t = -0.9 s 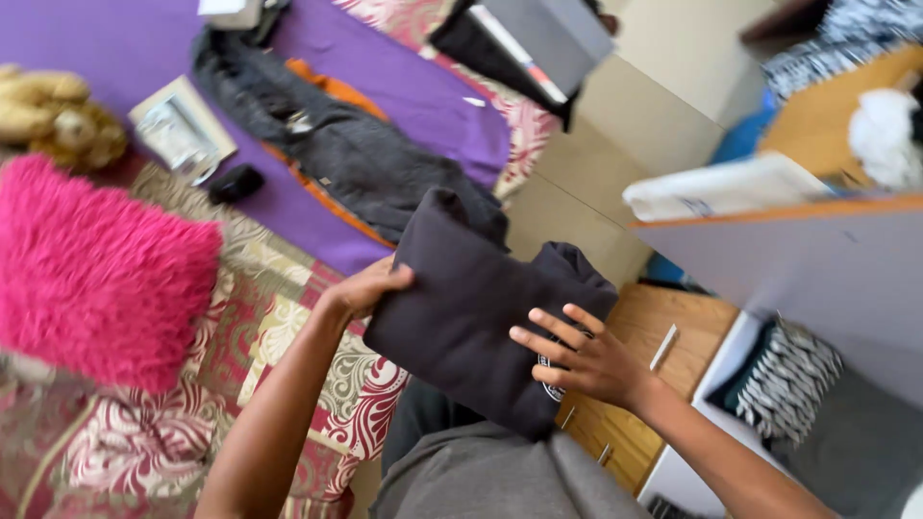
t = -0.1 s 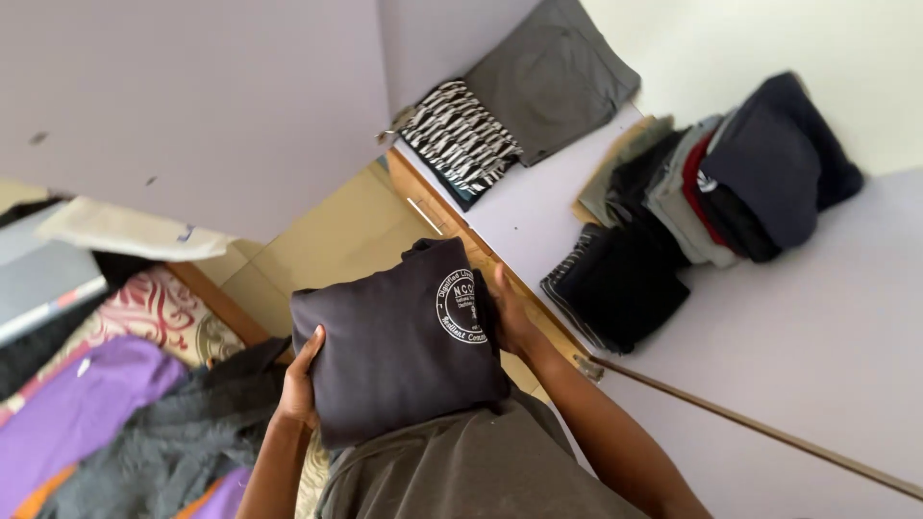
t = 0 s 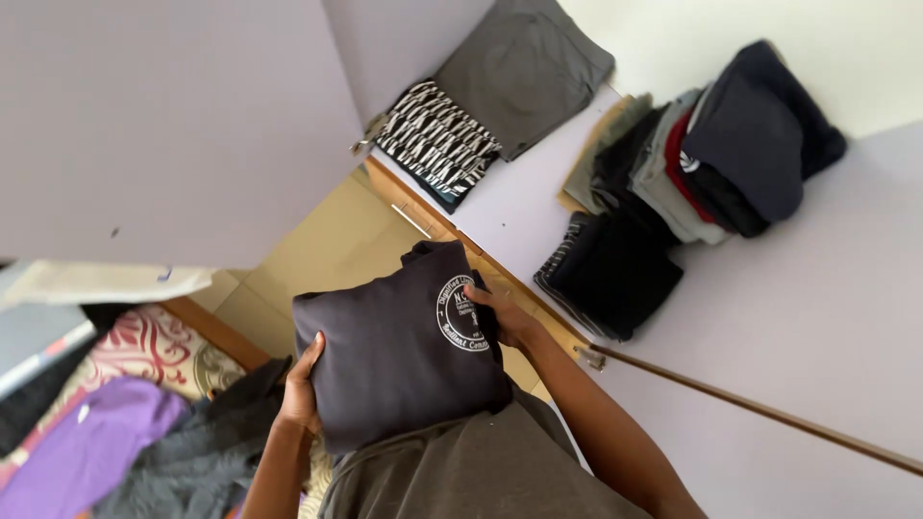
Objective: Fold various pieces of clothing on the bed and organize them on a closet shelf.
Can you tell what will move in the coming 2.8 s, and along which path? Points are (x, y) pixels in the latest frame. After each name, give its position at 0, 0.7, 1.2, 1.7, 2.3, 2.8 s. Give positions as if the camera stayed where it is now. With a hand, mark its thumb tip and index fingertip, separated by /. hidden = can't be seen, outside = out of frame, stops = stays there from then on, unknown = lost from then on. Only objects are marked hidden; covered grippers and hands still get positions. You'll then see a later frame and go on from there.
folded dark sweatshirt with round white logo: (401, 349) (578, 268) (654, 250) (601, 220) (527, 170) (530, 164)
left hand: (318, 335)/(350, 336) (575, 202)/(563, 219) (652, 200)/(618, 216) (562, 198)/(550, 217) (480, 185)/(484, 207) (546, 202)/(484, 187)
right hand: (471, 282)/(455, 283) (643, 273)/(656, 298) (692, 242)/(722, 271) (660, 192)/(674, 208) (536, 150)/(561, 141) (518, 126)/(533, 101)

